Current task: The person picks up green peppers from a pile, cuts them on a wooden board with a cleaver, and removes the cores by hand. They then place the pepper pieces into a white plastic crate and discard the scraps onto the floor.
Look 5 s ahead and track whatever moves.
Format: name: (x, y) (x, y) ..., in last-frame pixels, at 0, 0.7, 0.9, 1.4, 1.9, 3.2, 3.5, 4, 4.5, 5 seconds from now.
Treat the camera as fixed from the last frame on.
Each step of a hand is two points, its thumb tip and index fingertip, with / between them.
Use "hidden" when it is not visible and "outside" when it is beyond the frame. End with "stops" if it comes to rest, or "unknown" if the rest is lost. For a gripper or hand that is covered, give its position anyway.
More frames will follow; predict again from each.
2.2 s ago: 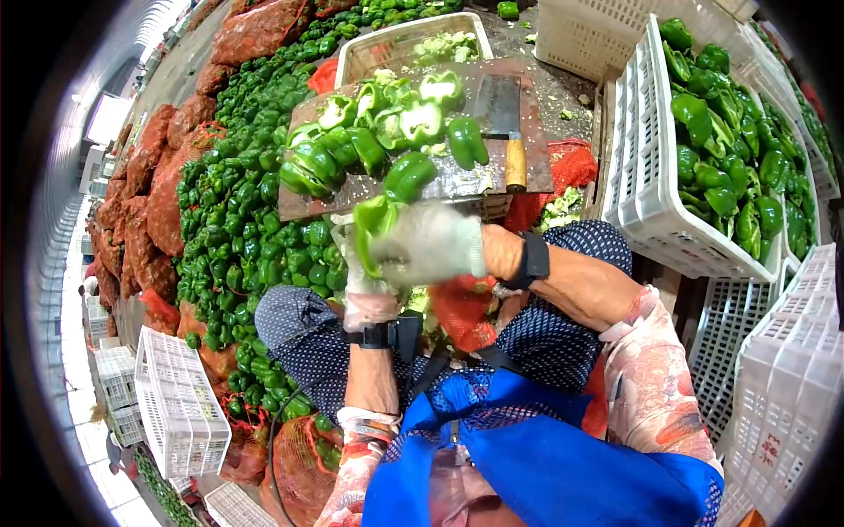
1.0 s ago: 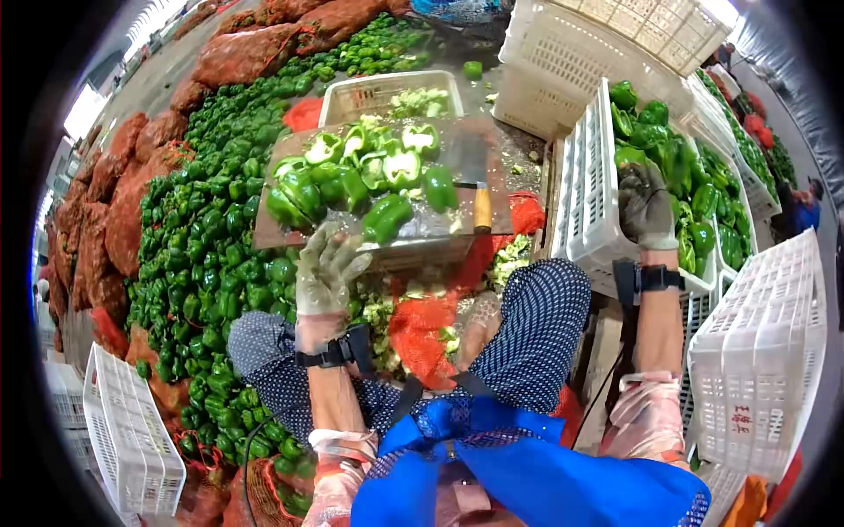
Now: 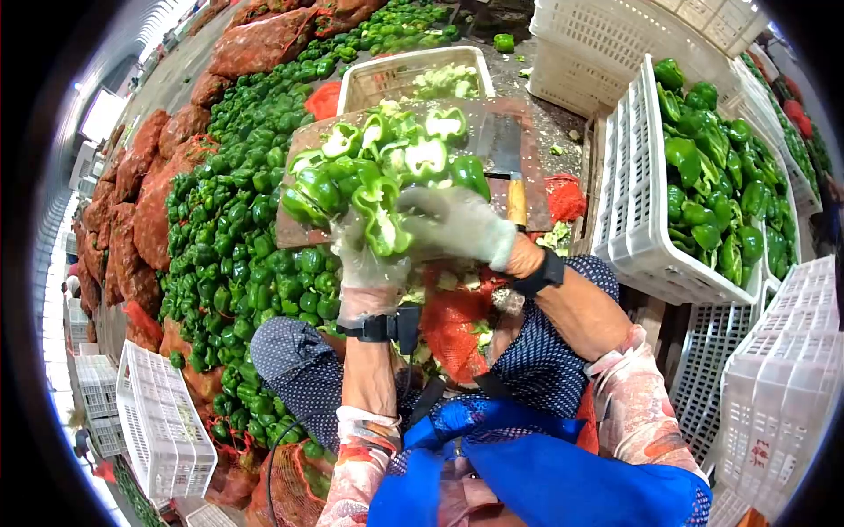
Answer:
long green pepper half: (382, 219) (389, 229) (418, 240) (419, 210) (587, 98) hidden hidden hidden hidden hidden
green pepper half: (468, 175) (468, 175) (468, 175) (468, 175) (468, 175) (408, 235) (408, 225) (398, 242) (712, 115) hidden
left hand: (359, 217)/(378, 190) (356, 223)/(382, 199) (395, 233)/(425, 211) (437, 246)/(418, 188) (368, 229)/(385, 204) (370, 236)/(408, 212) (402, 238)/(427, 217) (358, 236)/(393, 213) (356, 243)/(392, 222) (349, 238)/(378, 225)
right hand: (405, 223)/(406, 208) (415, 234)/(418, 216) (416, 222)/(425, 208) (411, 224)/(415, 188) (615, 136)/(593, 116) (416, 233)/(414, 204) (418, 241)/(432, 229) (424, 230)/(422, 205) (652, 109)/(618, 90) (436, 166)/(442, 153)

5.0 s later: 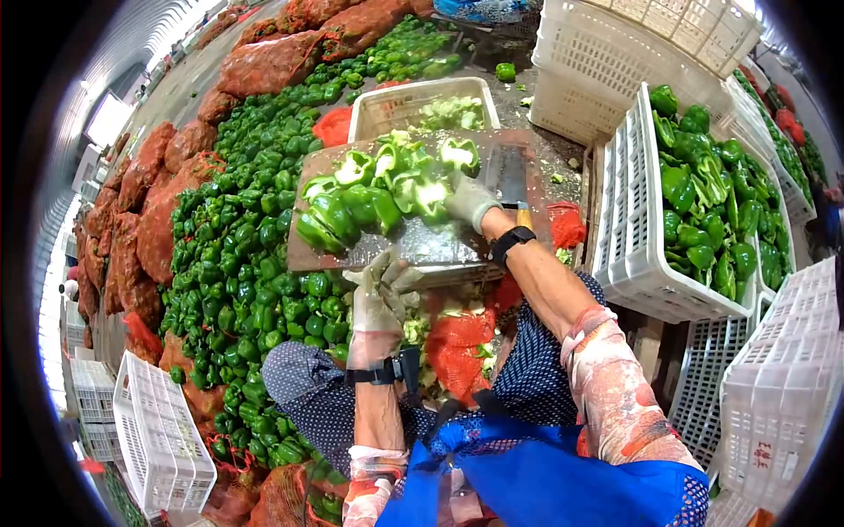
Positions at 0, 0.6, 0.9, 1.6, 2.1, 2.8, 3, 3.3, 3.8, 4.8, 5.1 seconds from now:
green pepper half with white core: (431, 199) (398, 254) (399, 245) (395, 263) (403, 270) (401, 272) (377, 273) (394, 266) (489, 151) (713, 190) (713, 190)
green pepper half with white core: (458, 154) (458, 154) (458, 154) (458, 154) (458, 154) (458, 154) (458, 154) (458, 154) (455, 156) (449, 159) (396, 253)
left hand: (366, 264)/(392, 252) (375, 260)/(395, 230) (403, 248)/(399, 222) (379, 265)/(400, 244) (393, 254)/(409, 238) (398, 261)/(407, 236) (355, 272)/(381, 241) (372, 269)/(394, 245) (370, 271)/(395, 234) (376, 255)/(398, 245) (368, 254)/(386, 221)
right hand: (446, 196)/(452, 184) (420, 254)/(417, 239) (414, 260)/(405, 244) (414, 275)/(401, 253) (415, 276)/(417, 246) (421, 289)/(417, 275) (427, 271)/(424, 250) (418, 299)/(407, 274) (537, 184)/(514, 169) (448, 173)/(455, 151) (405, 274)/(398, 229)

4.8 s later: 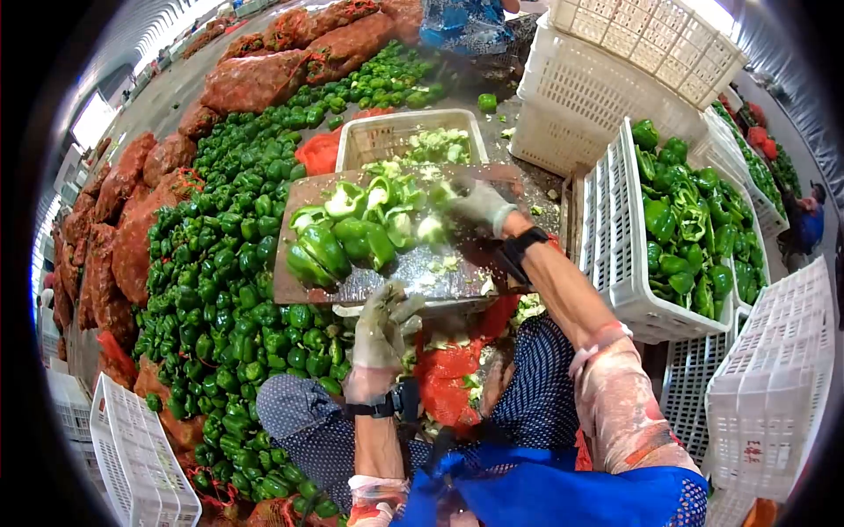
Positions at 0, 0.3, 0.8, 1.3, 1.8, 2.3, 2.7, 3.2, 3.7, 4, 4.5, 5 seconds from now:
green pepper half with white core: (444, 195) (402, 298) (431, 312) (428, 310) (420, 315) (441, 329) (436, 349) (419, 349) (493, 261) (718, 160) hidden hidden
left hand: (376, 293)/(395, 282) (378, 294)/(390, 260) (389, 310)/(414, 277) (398, 299)/(416, 273) (366, 303)/(408, 276) (405, 295)/(421, 284) (411, 318)/(425, 304) (384, 312)/(409, 304) (469, 241)/(465, 231) (587, 145)/(576, 131) (396, 229)/(388, 225) (405, 234)/(402, 224)
right hand: (445, 209)/(450, 187) (410, 313)/(401, 267) (434, 329)/(416, 300) (420, 341)/(412, 299) (470, 245)/(451, 234) (433, 292)/(428, 267) (440, 308)/(431, 301) (443, 277)/(438, 246) (484, 227)/(443, 214) (538, 221)/(526, 209) (531, 204)/(508, 205) (487, 211)/(468, 213)

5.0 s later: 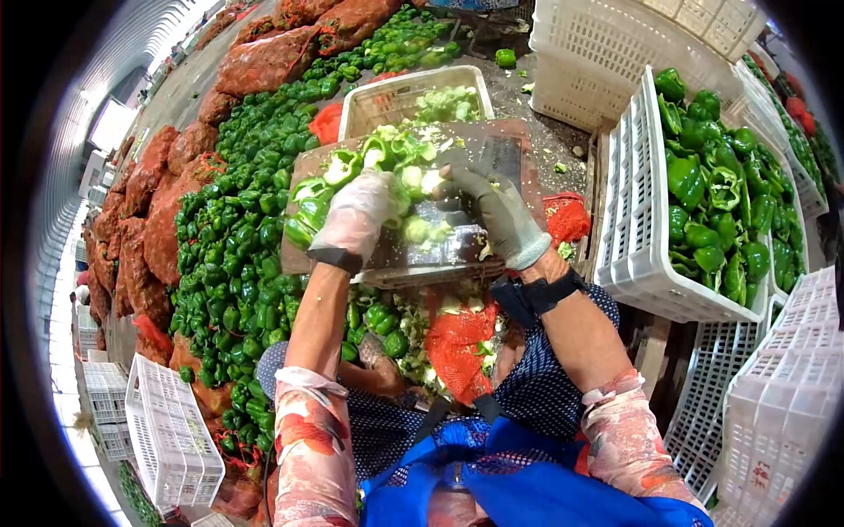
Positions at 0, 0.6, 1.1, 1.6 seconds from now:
narrow green pepper piece: hidden hidden (380, 232) (400, 220)
left hand: (391, 200)/(390, 190) (389, 191)/(388, 191) (377, 193)/(374, 185) (364, 209)/(378, 208)
right hand: (458, 171)/(443, 175) (447, 186)/(440, 183) (425, 202)/(440, 170) (415, 244)/(406, 203)

